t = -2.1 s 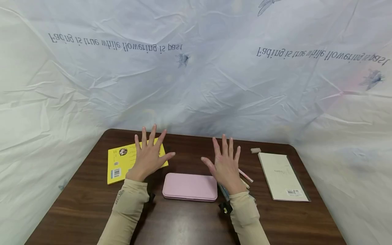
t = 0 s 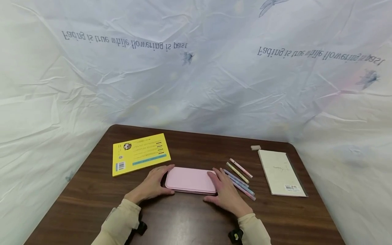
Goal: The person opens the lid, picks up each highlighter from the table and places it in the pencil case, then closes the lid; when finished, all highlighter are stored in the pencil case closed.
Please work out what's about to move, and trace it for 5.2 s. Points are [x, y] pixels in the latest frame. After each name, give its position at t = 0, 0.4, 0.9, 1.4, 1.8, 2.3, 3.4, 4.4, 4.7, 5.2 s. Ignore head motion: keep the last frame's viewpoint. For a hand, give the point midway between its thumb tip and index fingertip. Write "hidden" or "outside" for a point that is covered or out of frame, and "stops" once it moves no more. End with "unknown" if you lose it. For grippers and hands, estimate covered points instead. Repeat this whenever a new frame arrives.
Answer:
right hand: [206, 187] [207, 186] [207, 186] [207, 186] [207, 186] [207, 187] [202, 186] [202, 185] [202, 182] [210, 174]

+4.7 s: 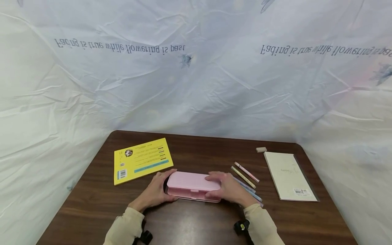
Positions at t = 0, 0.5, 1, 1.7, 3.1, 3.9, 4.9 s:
pink pencil case: [194, 186] [195, 186] [196, 180] [196, 177] stops
right hand: [206, 189] [213, 181] [216, 164] [212, 166] [210, 187] [231, 199] [233, 201]

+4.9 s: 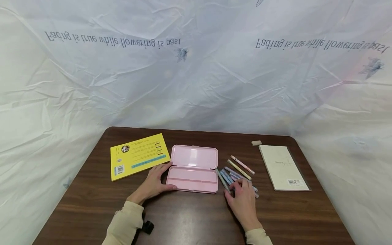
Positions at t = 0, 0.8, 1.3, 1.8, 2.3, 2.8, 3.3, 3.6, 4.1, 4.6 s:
pale green highlighter: [224, 182] [227, 180] [230, 171] [207, 174] [188, 178] [183, 182] stops
right hand: [230, 193] [237, 189] [240, 182] [219, 180] [199, 183] [193, 186] [193, 187] [194, 186] [218, 180] [234, 187]

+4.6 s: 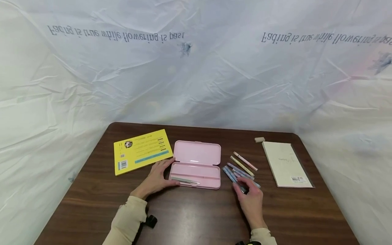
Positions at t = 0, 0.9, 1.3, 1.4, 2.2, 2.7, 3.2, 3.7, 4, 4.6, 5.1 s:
light blue highlighter: [231, 177] [233, 179] [232, 179] [232, 179] [226, 176] [201, 173] [186, 176] stops
right hand: [237, 183] [238, 185] [239, 185] [239, 185] [232, 180] [206, 178] [192, 178] [192, 179] [192, 178] [192, 178] [197, 178]

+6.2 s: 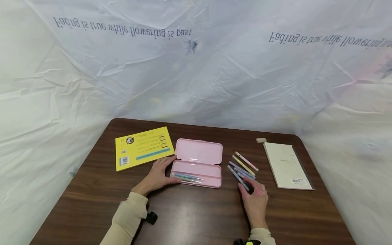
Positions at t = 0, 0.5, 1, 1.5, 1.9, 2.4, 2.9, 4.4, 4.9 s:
light blue highlighter: [238, 178] [239, 178] [238, 177] [231, 174] [215, 176] [193, 175] [189, 175] stops
right hand: [244, 183] [245, 184] [247, 184] [240, 181] [221, 179] [200, 178] [197, 179] [217, 175] [244, 177]

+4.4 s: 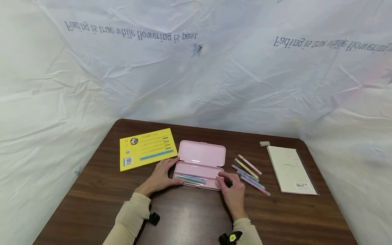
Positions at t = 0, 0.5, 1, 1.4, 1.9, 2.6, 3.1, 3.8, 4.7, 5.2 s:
lilac-pink highlighter: [255, 186] [255, 186] [255, 186] [255, 185] [253, 183] [242, 178] [214, 172] [197, 170] [195, 172] [195, 173]
right hand: [219, 177] [247, 180] [267, 187] [266, 188] [265, 188] [251, 183] [222, 175] [205, 171] [203, 173] [203, 174]

